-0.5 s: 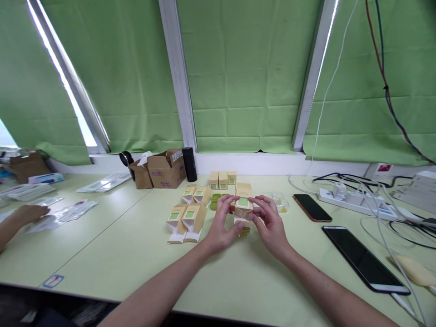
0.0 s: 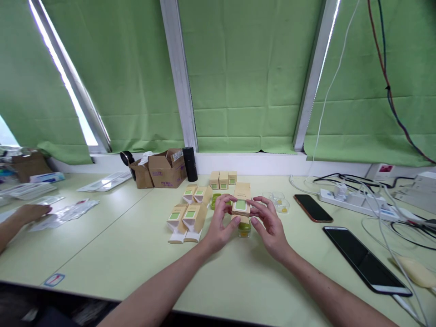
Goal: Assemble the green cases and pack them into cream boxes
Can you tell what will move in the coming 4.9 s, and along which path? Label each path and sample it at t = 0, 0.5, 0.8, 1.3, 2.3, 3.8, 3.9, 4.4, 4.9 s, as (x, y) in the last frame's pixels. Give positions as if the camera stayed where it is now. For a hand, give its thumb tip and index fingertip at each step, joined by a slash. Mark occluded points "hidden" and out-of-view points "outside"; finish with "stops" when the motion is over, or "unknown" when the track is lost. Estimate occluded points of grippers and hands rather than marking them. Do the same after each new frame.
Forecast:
cream box with green label: (241, 203) (240, 203) (241, 204) (242, 203) (242, 202) (241, 192) (236, 193) (226, 196) (231, 208)
small green-lidded case: (244, 229) (244, 229) (244, 229) (244, 229) (244, 229) (244, 229) (244, 229) (244, 229) (251, 218)
left hand: (240, 217)/(237, 202) (240, 214)/(236, 203) (240, 214)/(236, 203) (242, 218)/(237, 204) (242, 215)/(238, 206) (237, 213)/(230, 194) (235, 210)/(226, 192) (231, 204)/(224, 199) (233, 215)/(228, 201)
right hand: (253, 216)/(248, 203) (250, 221)/(247, 204) (248, 221)/(246, 204) (249, 218)/(248, 204) (251, 215)/(248, 206) (245, 227)/(239, 208) (244, 230)/(238, 209) (246, 230)/(239, 214) (256, 224)/(253, 213)

